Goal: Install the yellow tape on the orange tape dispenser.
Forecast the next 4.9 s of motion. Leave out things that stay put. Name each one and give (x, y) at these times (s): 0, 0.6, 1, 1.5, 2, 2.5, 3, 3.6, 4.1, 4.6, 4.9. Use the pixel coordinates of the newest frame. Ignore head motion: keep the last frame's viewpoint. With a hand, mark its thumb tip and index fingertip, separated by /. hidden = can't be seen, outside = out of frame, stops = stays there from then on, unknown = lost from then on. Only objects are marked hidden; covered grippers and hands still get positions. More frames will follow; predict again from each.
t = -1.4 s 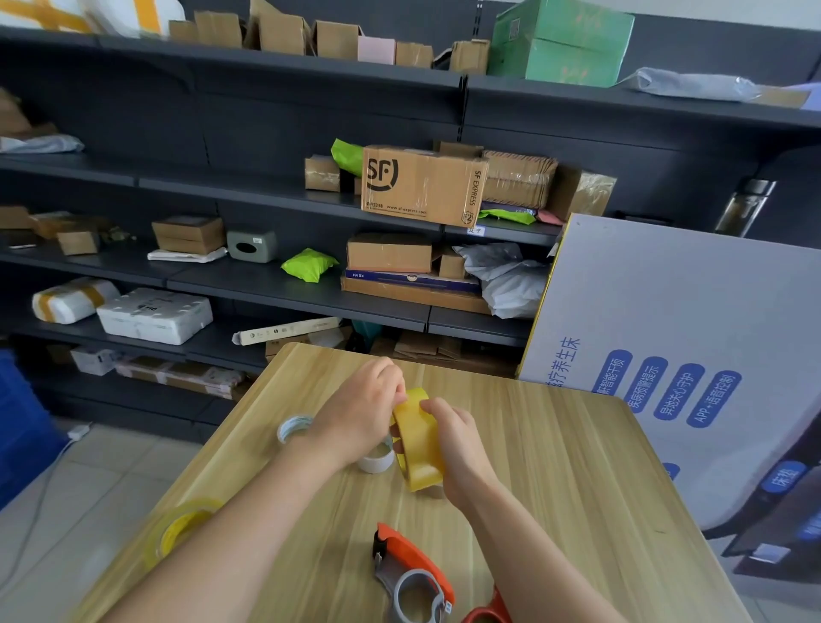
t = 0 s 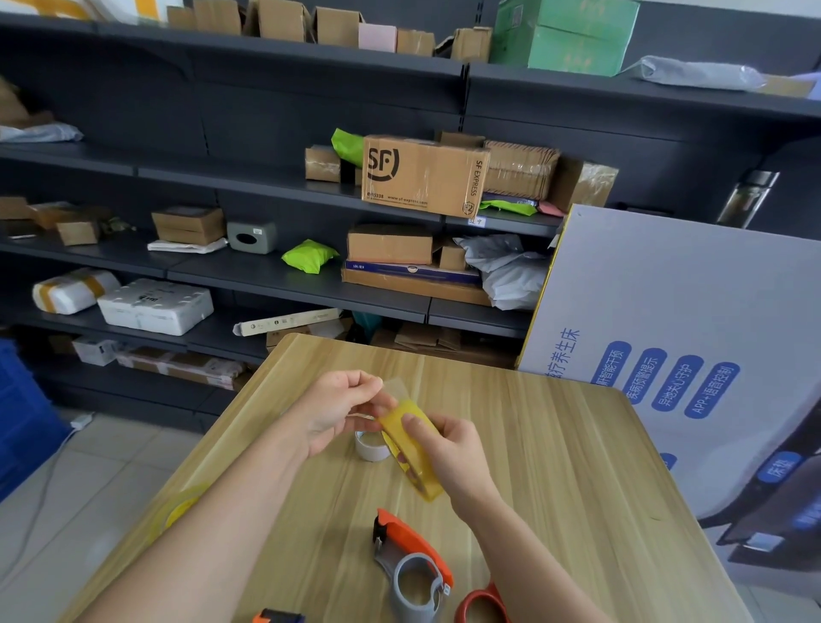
yellow tape roll: (410, 447) (411, 487) (425, 526) (441, 518) (468, 534) (447, 541) (455, 551) (446, 532) (402, 571) (389, 597) (386, 606)
orange and grey tape dispenser: (412, 563) (412, 563) (412, 563) (412, 563) (410, 553) (415, 581) (400, 563) (396, 524) stops
left hand: (379, 381)/(387, 395) (390, 442)/(383, 446) (375, 484)/(369, 485) (377, 498)/(376, 497) (426, 606)/(410, 573) (396, 600)/(422, 573) (384, 589)/(404, 572) (423, 618)/(424, 568) (362, 527)/(376, 537) (370, 582)/(367, 557) (363, 587)/(364, 565)
right hand: (405, 417)/(398, 435) (401, 468)/(414, 492) (421, 530)/(419, 519) (430, 536)/(432, 509) (452, 539)/(457, 515) (431, 555)/(437, 533) (437, 560)/(441, 537) (433, 541)/(440, 518) (386, 621)/(388, 598) outside/(374, 620) outside

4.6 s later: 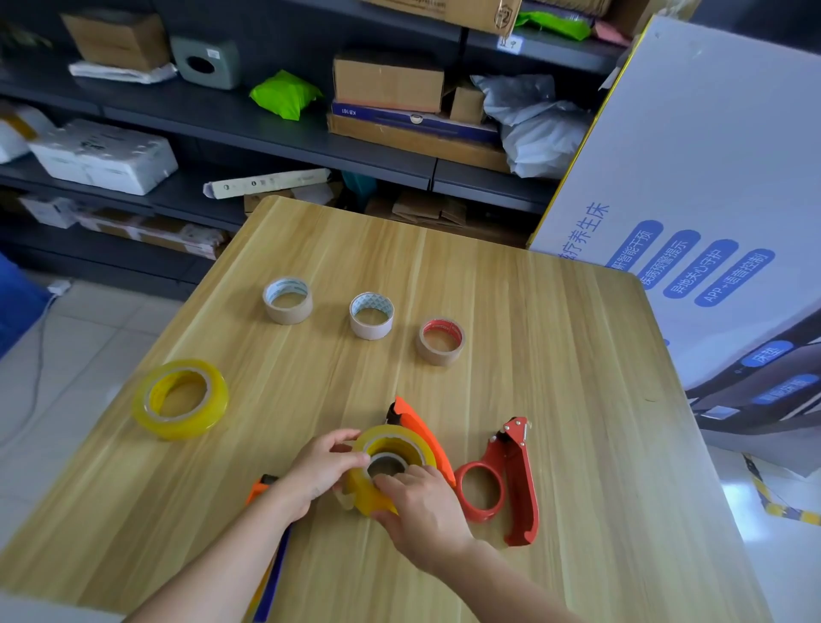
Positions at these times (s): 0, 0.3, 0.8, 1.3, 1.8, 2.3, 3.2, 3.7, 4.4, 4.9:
yellow tape roll: (389, 469) (385, 476) (390, 488) (384, 486) (378, 484) (369, 430) (412, 363) (428, 353) (426, 343) (425, 363)
orange and grey tape dispenser: (413, 439) (413, 439) (413, 439) (415, 429) (410, 422) (396, 388) (419, 386) (437, 384) (435, 312) (440, 317)
left hand: (369, 456)/(365, 432) (362, 459)/(363, 439) (371, 470)/(383, 446) (362, 457)/(371, 437) (359, 454)/(366, 440) (347, 391)/(371, 415) (415, 327)/(405, 327) (424, 294)/(401, 293) (407, 255)/(385, 251) (417, 247)/(399, 245)
right hand: (371, 513)/(374, 488) (385, 547)/(391, 502) (386, 569)/(402, 531) (386, 528)/(390, 445) (364, 569)/(380, 491) (367, 462)/(383, 452) (389, 359)/(397, 352) (401, 331)/(417, 332) (406, 339)/(416, 324) (395, 333)/(401, 333)

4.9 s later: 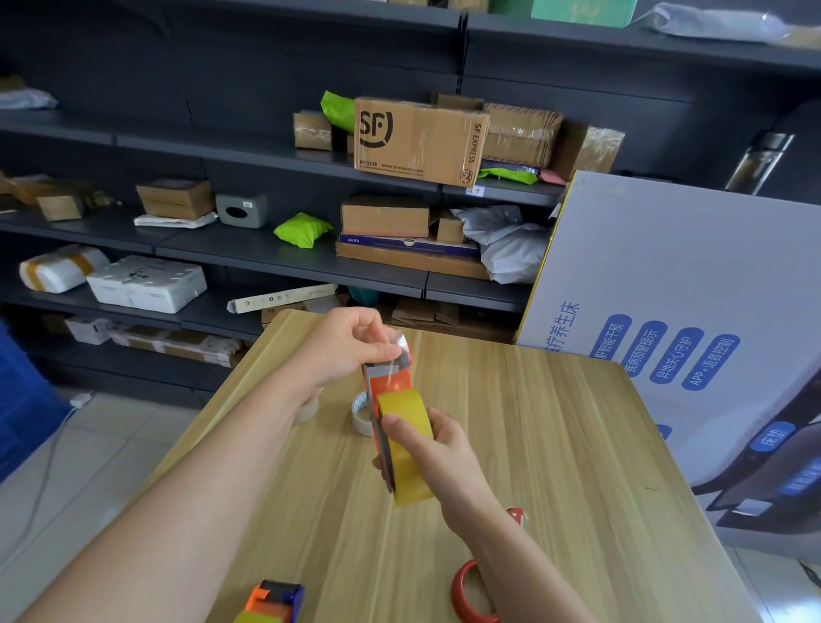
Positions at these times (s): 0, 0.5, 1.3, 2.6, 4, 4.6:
yellow tape roll: (407, 446) (411, 448) (420, 453) (404, 432) (384, 438) (388, 433)
orange and grey tape dispenser: (387, 398) (377, 409) (385, 404) (374, 390) (362, 383) (360, 376)
left hand: (398, 352)/(384, 351) (419, 330)/(409, 333) (435, 332)/(423, 333) (373, 303)/(362, 299) (351, 263)/(347, 271) (357, 259)/(354, 266)
right hand: (381, 420)/(388, 421) (400, 404)/(394, 438) (399, 430)/(395, 440) (386, 410)/(384, 418) (362, 454)/(356, 437) (376, 434)/(366, 434)

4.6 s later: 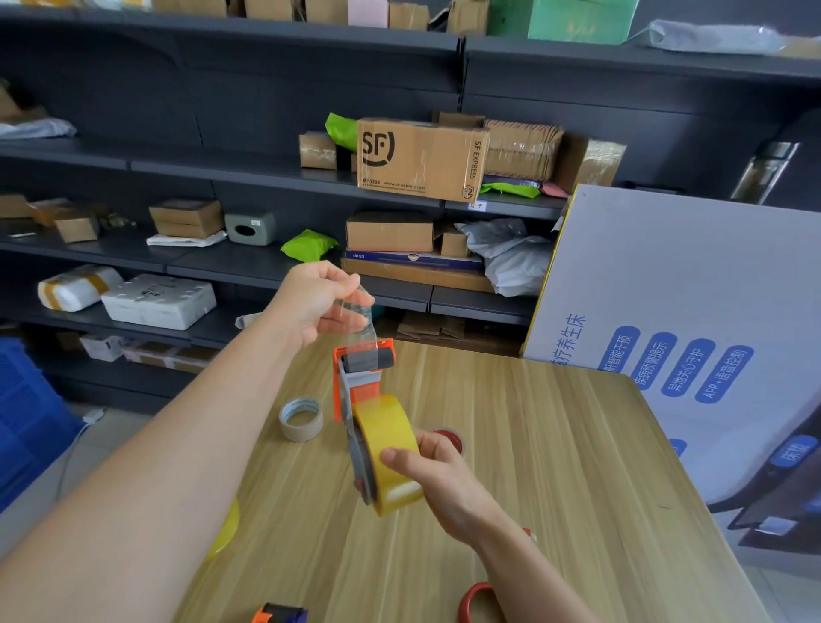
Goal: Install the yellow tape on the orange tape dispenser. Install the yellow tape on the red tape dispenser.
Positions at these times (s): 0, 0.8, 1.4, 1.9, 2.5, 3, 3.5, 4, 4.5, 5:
yellow tape roll: (387, 453) (409, 434) (424, 425) (428, 480) (421, 566) outside outside outside outside outside
orange and grey tape dispenser: (359, 396) (374, 397) (395, 395) (394, 458) (394, 544) outside outside outside outside outside
left hand: (357, 279)/(353, 286) (377, 367)/(388, 390) (394, 364)/(414, 390) (401, 451)/(423, 456) (411, 554)/(409, 567) outside outside outside outside outside
right hand: (375, 455)/(366, 455) (423, 407)/(402, 407) (443, 392)/(416, 397) (441, 437)/(418, 450) (423, 519)/(410, 533) outside outside outside outside outside

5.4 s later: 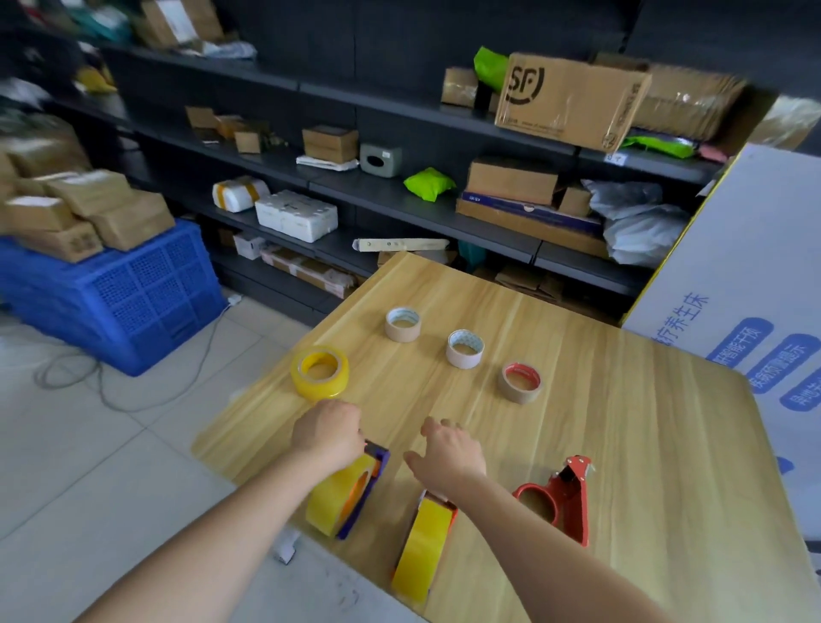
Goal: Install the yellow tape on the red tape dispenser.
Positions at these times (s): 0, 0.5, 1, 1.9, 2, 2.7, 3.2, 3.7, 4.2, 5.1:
yellow tape roll: (319, 372) (319, 372) (317, 366) (334, 352) (347, 359) (472, 404) (508, 393) (563, 398) (649, 403) (627, 367)
left hand: (356, 423)/(352, 421) (284, 377)/(293, 373) (287, 383)/(296, 361) (339, 335)/(331, 320) (351, 329)/(346, 319) (487, 365)/(464, 337) (495, 321)/(515, 379) (585, 349)/(585, 341) (693, 367)/(674, 346) (626, 318)/(628, 312)
right hand: (406, 446)/(425, 427) (341, 388)/(355, 369) (330, 390)/(323, 372) (342, 325)/(327, 341) (352, 329)/(336, 336) (480, 366)/(461, 370) (514, 396)/(494, 369) (592, 381)/(562, 374) (665, 370)/(649, 380) (643, 352)/(622, 347)

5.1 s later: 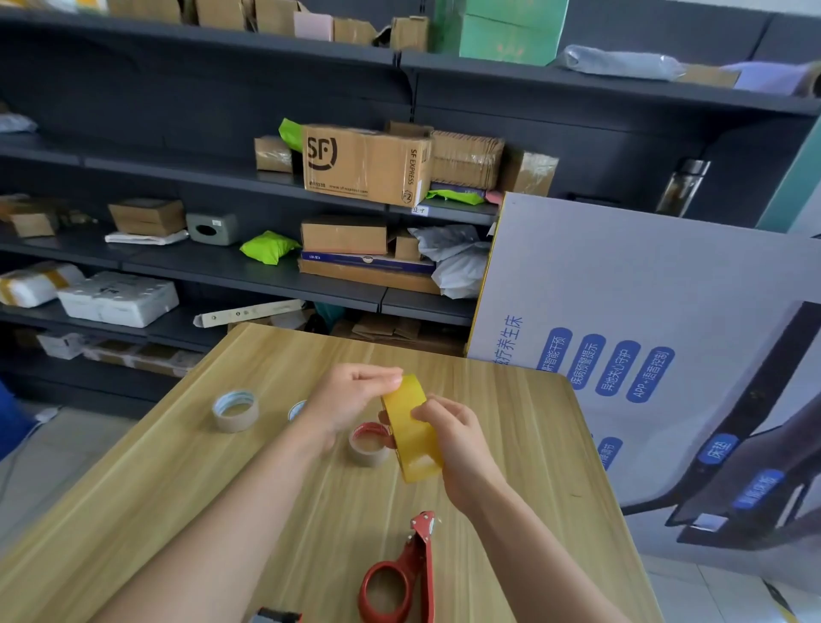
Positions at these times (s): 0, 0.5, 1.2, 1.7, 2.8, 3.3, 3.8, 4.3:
yellow tape roll: (412, 428) (411, 420) (403, 404) (408, 396) (394, 399) (387, 407) (372, 418) (391, 412)
left hand: (400, 379)/(405, 371) (394, 372)/(403, 368) (395, 363)/(392, 371) (385, 343)/(404, 339) (395, 338)/(401, 341) (391, 333)/(392, 351) (412, 374)/(417, 353) (418, 370)/(410, 359)
right hand: (413, 413)/(394, 413) (416, 422)/(389, 413) (403, 399)/(387, 395) (424, 392)/(409, 396) (415, 386)/(378, 381) (413, 385)/(374, 384) (415, 381)/(379, 393) (403, 390)/(398, 353)

